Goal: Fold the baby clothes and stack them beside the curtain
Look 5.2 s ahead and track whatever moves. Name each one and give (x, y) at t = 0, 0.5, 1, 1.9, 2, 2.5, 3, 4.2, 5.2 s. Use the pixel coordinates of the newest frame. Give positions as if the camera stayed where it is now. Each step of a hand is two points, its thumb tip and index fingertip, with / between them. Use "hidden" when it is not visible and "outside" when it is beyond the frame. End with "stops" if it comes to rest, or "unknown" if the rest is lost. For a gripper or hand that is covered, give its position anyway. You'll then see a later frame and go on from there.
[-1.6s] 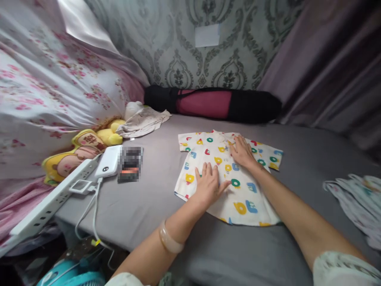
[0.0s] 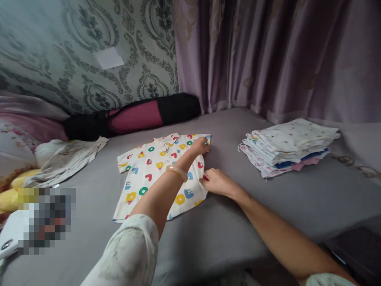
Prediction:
left hand: (209, 146)/(208, 145) (208, 140)/(206, 139) (184, 131)/(183, 131) (168, 149)/(171, 144) (168, 148)/(168, 143) (196, 190)/(196, 183) (196, 195)/(199, 181) (182, 184)/(182, 177) (168, 176)/(169, 174)
right hand: (201, 180)/(205, 183) (201, 182)/(204, 185) (199, 188)/(198, 185) (191, 200)/(189, 201) (187, 204)/(187, 206) (175, 153)/(175, 147) (168, 148)/(174, 140) (170, 144)/(172, 138) (158, 148)/(157, 142)

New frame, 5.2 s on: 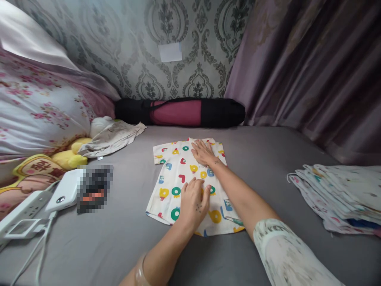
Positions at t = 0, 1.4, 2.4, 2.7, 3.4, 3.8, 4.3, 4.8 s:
white baby shirt with colorful letters: (193, 181) (193, 181) (194, 182) (193, 183) (196, 182) (196, 183) (203, 181) (204, 184)
left hand: (207, 188)/(207, 184) (197, 184)/(199, 179) (162, 176)/(159, 178) (161, 178)/(158, 181) (164, 180)/(161, 183) (168, 181)/(167, 181) (185, 184)/(181, 185) (186, 185)/(185, 185)
right hand: (193, 150)/(192, 144) (213, 175)/(216, 164) (195, 167)/(196, 172) (161, 154)/(160, 158) (159, 154)/(158, 153) (182, 142)/(181, 135) (197, 151)/(197, 143) unknown

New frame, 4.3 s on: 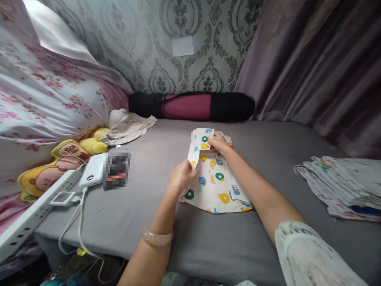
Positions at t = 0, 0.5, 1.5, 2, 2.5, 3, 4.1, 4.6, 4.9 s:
left hand: (197, 170)/(193, 171) (198, 171)/(196, 172) (208, 192)/(199, 166) (206, 179)/(199, 168) (202, 168)/(195, 163) (195, 165)/(196, 164) (183, 164)/(188, 162) (175, 157)/(179, 154) (173, 157)/(179, 154)

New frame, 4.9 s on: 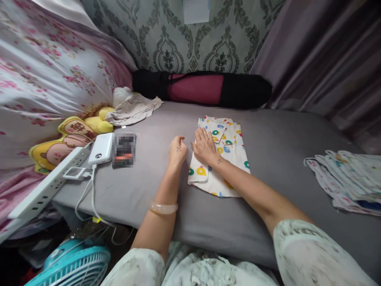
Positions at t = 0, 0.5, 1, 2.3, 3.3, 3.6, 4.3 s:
white baby shirt with colorful letters: (219, 156) (219, 156) (219, 156) (219, 156) (222, 158) (223, 149) (221, 147)
left hand: (181, 140)/(186, 138) (181, 140)/(187, 138) (186, 142)/(191, 140) (217, 175)/(215, 160) (193, 174)/(201, 173) (196, 164)/(196, 165) (194, 158)/(191, 153)
right hand: (192, 142)/(196, 132) (186, 159)/(191, 147) (200, 152)/(201, 143) (238, 172)/(233, 159) (254, 184)/(241, 176) (251, 172)/(246, 177) (249, 168)/(248, 160)

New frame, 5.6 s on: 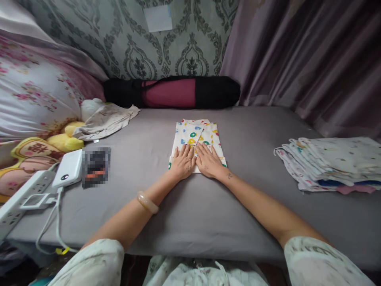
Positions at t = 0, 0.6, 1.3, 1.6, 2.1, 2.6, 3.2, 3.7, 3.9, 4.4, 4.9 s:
right hand: (197, 158)/(195, 147) (203, 155)/(201, 145) (203, 151)/(202, 141) (194, 138)/(194, 130) (186, 134)/(186, 129) (175, 131)/(176, 125) (179, 128)/(182, 122) (196, 124)/(205, 122) (205, 118)/(207, 119) (207, 121)/(207, 122) (194, 126)/(202, 122)

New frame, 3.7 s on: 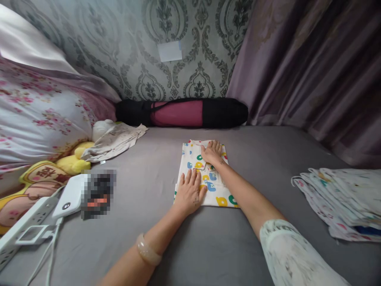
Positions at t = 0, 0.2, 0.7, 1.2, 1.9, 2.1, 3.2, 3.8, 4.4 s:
white baby shirt with colorful letters: (205, 173) (205, 173) (205, 173) (205, 173) (205, 173) (205, 173) (206, 172) (209, 193) (207, 170)
right hand: (203, 146)/(212, 143) (212, 139)/(214, 140) (214, 142)/(214, 142) (201, 148)/(209, 143) (202, 159)/(199, 151) (217, 180)/(210, 174) (242, 198)/(223, 188) (255, 222)/(237, 214) (229, 160)/(227, 162)

